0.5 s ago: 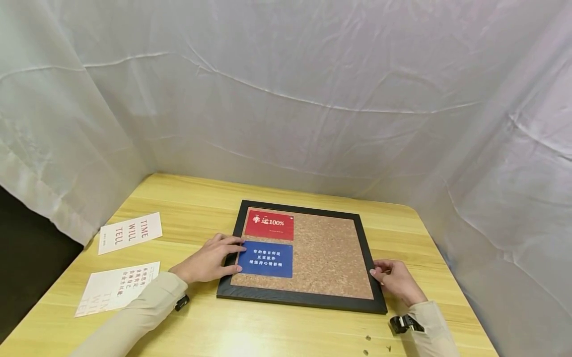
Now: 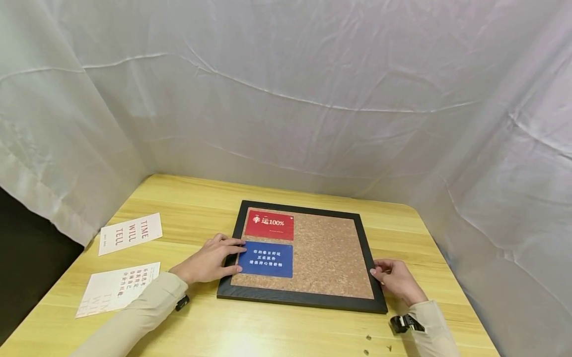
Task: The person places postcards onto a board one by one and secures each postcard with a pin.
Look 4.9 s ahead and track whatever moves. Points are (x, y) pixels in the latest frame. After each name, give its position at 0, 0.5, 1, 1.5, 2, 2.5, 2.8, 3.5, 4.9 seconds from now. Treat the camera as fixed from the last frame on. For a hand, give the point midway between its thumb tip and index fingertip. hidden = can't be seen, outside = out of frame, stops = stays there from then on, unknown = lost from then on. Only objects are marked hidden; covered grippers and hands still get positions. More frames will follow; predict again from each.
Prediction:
small brass thumbtack: (368, 337) (368, 337) (368, 337) (368, 337) (368, 337) (368, 337) (368, 337) (367, 336) (355, 303)
right hand: (374, 267) (374, 267) (374, 267) (375, 269) (375, 280) (366, 312) (366, 327) (368, 343) (356, 305)

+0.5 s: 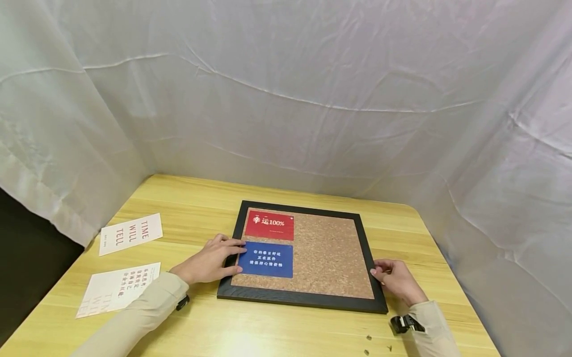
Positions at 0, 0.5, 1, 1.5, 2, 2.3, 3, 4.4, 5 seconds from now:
small brass thumbtack: (369, 337) (369, 337) (369, 337) (369, 337) (369, 337) (369, 337) (368, 336) (356, 303) (342, 283)
right hand: (374, 267) (375, 267) (376, 269) (376, 280) (367, 313) (367, 328) (369, 343) (357, 305) (340, 284)

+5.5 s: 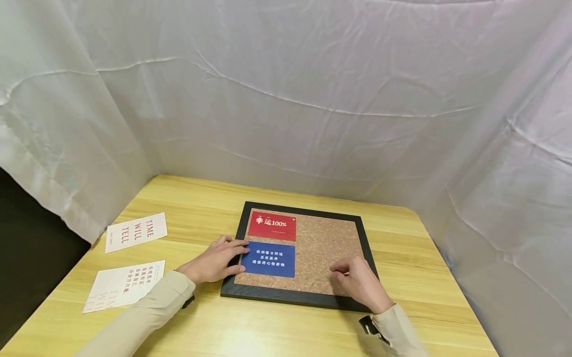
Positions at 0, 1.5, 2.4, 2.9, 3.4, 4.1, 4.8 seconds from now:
small brass thumbtack: (333, 271) (306, 245) (293, 246) (293, 246) hidden hidden hidden
right hand: (334, 272) (308, 247) (296, 248) stops

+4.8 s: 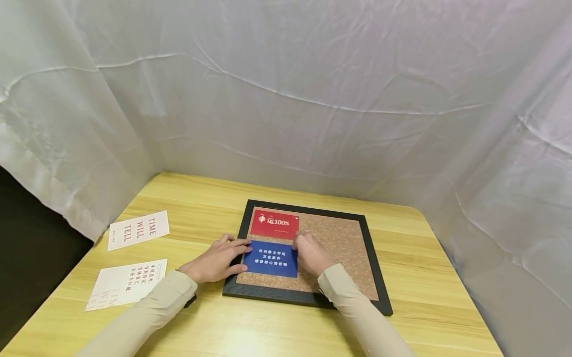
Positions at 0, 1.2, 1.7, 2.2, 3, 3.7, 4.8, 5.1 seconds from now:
left hand: (251, 259) (251, 259) (251, 260) (251, 259) (251, 260) (251, 259) (220, 230) (193, 210)
right hand: (300, 251) (338, 251) (365, 260) (375, 268) (380, 275) (381, 279) stops

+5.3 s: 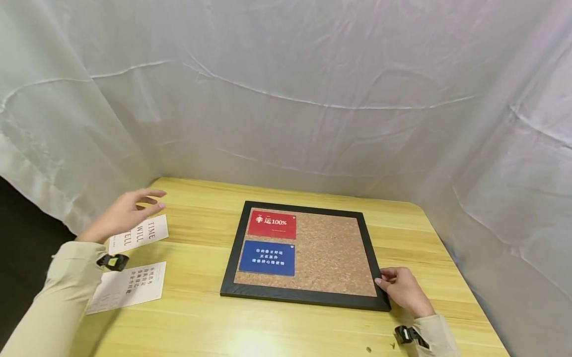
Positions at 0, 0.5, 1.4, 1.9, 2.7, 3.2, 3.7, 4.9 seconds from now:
white TIME WILL TELL postcard: (139, 234) (139, 234) (140, 236) (146, 240) (152, 237) (161, 235) (179, 232) (232, 224)
left hand: (168, 200) (141, 200) (131, 233) (132, 240) (138, 241) (149, 238) (166, 235) (219, 229)

